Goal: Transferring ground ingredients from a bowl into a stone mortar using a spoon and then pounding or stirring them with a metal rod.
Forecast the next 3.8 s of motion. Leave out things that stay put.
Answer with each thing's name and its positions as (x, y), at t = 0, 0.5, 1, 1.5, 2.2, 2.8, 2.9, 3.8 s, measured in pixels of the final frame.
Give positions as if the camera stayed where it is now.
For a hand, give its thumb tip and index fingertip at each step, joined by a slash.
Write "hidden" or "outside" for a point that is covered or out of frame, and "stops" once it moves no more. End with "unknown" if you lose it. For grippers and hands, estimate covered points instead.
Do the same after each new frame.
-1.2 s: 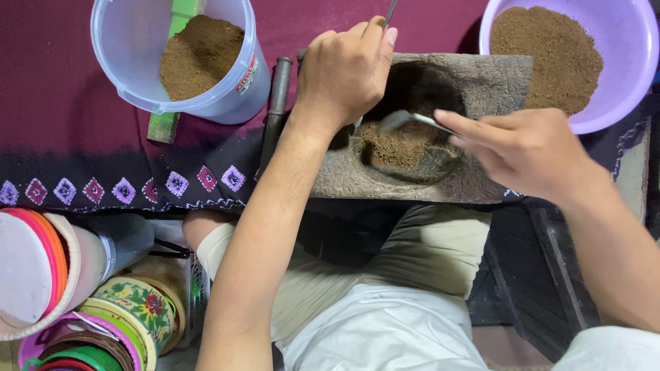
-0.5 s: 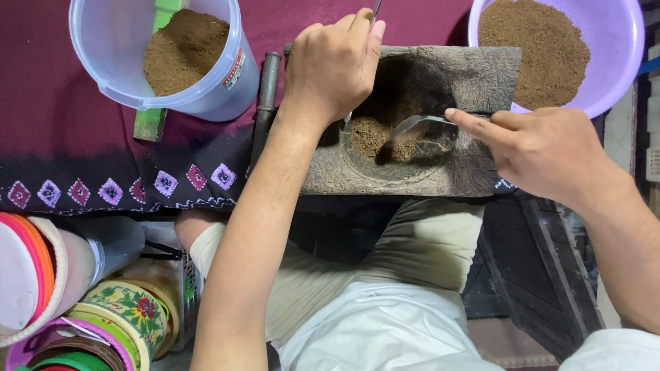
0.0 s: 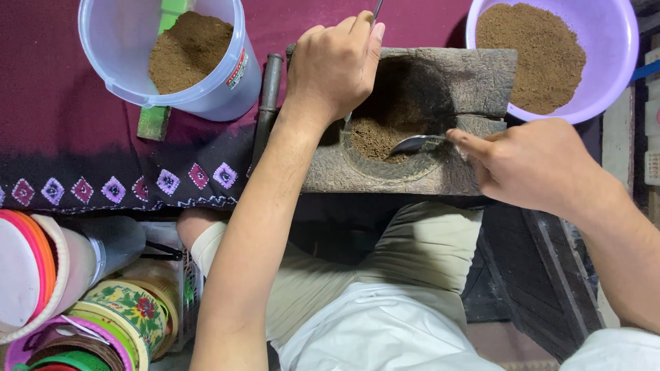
metal spoon: (433, 139) (415, 146) (398, 165) (430, 135) (600, 69) (415, 109) (416, 107) (417, 104)
slim metal utensil: (365, 54) (367, 54) (367, 52) (370, 42) (369, 45) (367, 46) (370, 41) (370, 37)
right hand: (484, 151)/(454, 131) (456, 151)/(446, 148) (424, 159)/(445, 173) (451, 148)/(450, 138) (601, 85)/(602, 74) (438, 115)/(437, 110) (437, 115)/(436, 110) (438, 109)/(440, 106)

